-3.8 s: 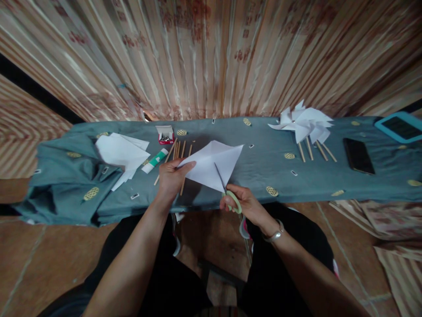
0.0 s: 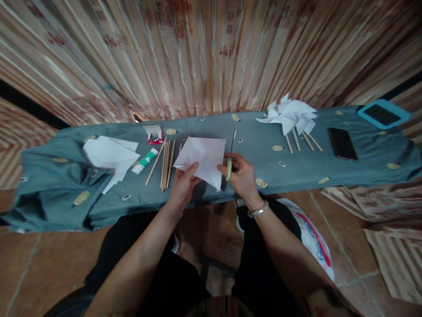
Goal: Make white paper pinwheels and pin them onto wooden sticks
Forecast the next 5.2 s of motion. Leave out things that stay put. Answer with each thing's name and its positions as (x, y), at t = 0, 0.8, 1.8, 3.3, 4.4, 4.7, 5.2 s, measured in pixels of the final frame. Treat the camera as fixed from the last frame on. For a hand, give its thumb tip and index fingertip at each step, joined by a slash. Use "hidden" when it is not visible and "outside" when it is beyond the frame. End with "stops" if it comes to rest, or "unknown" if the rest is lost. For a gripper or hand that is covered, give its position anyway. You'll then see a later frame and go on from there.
creased white paper square: (202, 158) (181, 149) (183, 149) (184, 149) (189, 151) stops
scissors with pale green handles: (230, 158) (223, 175) (211, 190) stops
left hand: (200, 163)/(196, 156) (167, 149)/(168, 150) (167, 150)/(167, 144) (168, 152)/(166, 144) (173, 153)/(173, 148) stops
right hand: (217, 166)/(223, 157) (214, 176)/(213, 180) (205, 197)/(202, 199) (205, 201)/(205, 200) (206, 195)/(204, 197) stops

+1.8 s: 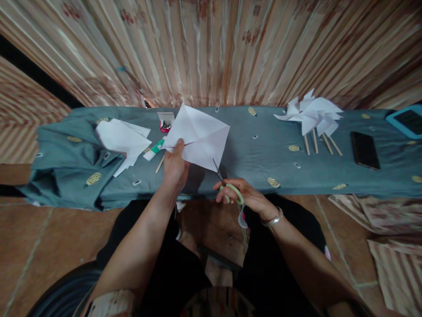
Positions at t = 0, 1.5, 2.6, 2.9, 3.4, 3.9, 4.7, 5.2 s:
creased white paper square: (198, 138) (198, 138) (203, 141) (203, 141) (202, 141) (208, 143) stops
left hand: (182, 137)/(182, 131) (182, 140)/(181, 131) (187, 142)/(188, 136) (187, 142)/(187, 136) (187, 141)/(188, 138) (195, 141)/(191, 138) (196, 141)/(192, 140) (199, 143)/(194, 140)

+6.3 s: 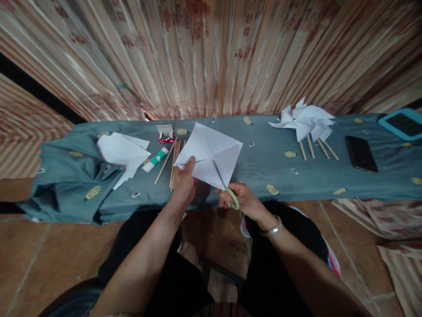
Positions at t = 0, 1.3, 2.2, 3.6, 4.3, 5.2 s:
creased white paper square: (209, 155) (209, 154) (196, 165) (216, 148) (193, 138) (200, 142)
scissors with pale green handles: (226, 188) (225, 187) (258, 169) (250, 157) (232, 181) (225, 188)
left hand: (197, 154)/(194, 154) (197, 154)/(194, 153) (180, 162)/(178, 160) (211, 159)/(211, 156) (178, 150)/(182, 143) (184, 149)/(189, 144)
right hand: (216, 196)/(217, 196) (215, 194)/(218, 197) (251, 170)/(245, 170) (233, 159)/(238, 157) (226, 184)/(219, 185) (218, 194)/(215, 196)

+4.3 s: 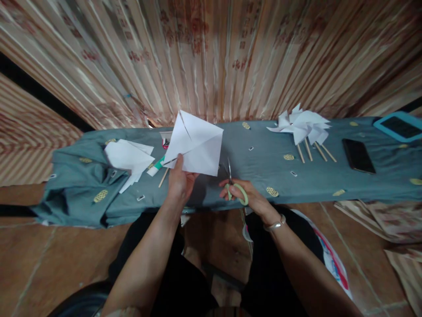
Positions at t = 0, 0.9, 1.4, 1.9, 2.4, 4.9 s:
creased white paper square: (195, 144) (201, 147) (202, 147) (200, 147) (200, 147) (210, 153)
scissors with pale green handles: (232, 183) (226, 190) (226, 190) (224, 190) (224, 191) (226, 187)
left hand: (181, 155)/(184, 148) (187, 154)/(191, 149) (187, 155)/(190, 149) (185, 155)/(188, 147) (185, 155)/(188, 148) (196, 158)/(198, 155)
right hand: (227, 186)/(220, 188) (220, 196)/(216, 198) (219, 196)/(216, 198) (218, 199)/(217, 200) (216, 201)/(218, 200) (217, 197)/(218, 197)

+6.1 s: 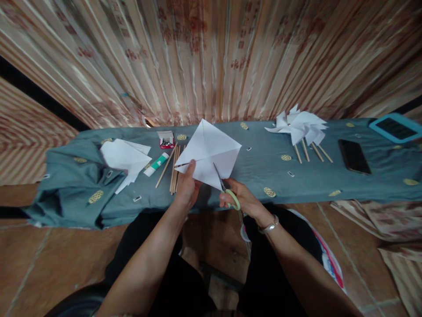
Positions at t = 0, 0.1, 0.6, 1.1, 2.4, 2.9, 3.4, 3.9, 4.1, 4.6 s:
creased white paper square: (209, 154) (209, 154) (208, 154) (208, 154) (207, 154) (208, 154) (208, 155) (208, 156) (199, 154) (191, 160)
scissors with pale green handles: (224, 188) (224, 189) (224, 188) (224, 189) (224, 187) (224, 187) (225, 187) (224, 188) (223, 190) (248, 177)
left hand: (196, 159)/(192, 152) (195, 159)/(192, 152) (194, 160)/(193, 153) (196, 159)/(193, 153) (195, 160)/(193, 152) (195, 162)/(193, 153) (196, 160)/(194, 153) (193, 161)/(193, 154) (186, 159)/(186, 152) (176, 165)/(177, 157)
right hand: (216, 198)/(215, 186) (215, 198)/(214, 186) (215, 198)/(215, 187) (215, 197)/(214, 186) (215, 196)/(214, 186) (216, 196)/(215, 187) (216, 196)/(216, 186) (215, 198)/(215, 187) (217, 202)/(214, 185) (240, 181)/(236, 179)

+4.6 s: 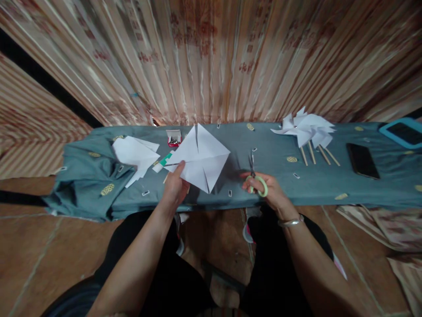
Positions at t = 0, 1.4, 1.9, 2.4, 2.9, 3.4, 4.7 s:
creased white paper square: (198, 158) (224, 161) (209, 158) (193, 149) (201, 149) (204, 150) (200, 151)
scissors with pale green handles: (254, 175) (254, 165) (240, 165) (228, 185) (225, 191) stops
left hand: (184, 161)/(185, 154) (202, 164)/(212, 164) (208, 162)/(201, 153) (183, 155)/(185, 149) (191, 155)/(193, 151) (195, 155)/(195, 151) (190, 155)/(191, 152)
right hand: (246, 179)/(241, 178) (238, 168)/(243, 164) (225, 170)/(229, 165) (220, 188)/(219, 193) (216, 198)/(216, 203) (217, 197)/(217, 202) (215, 201)/(219, 199)

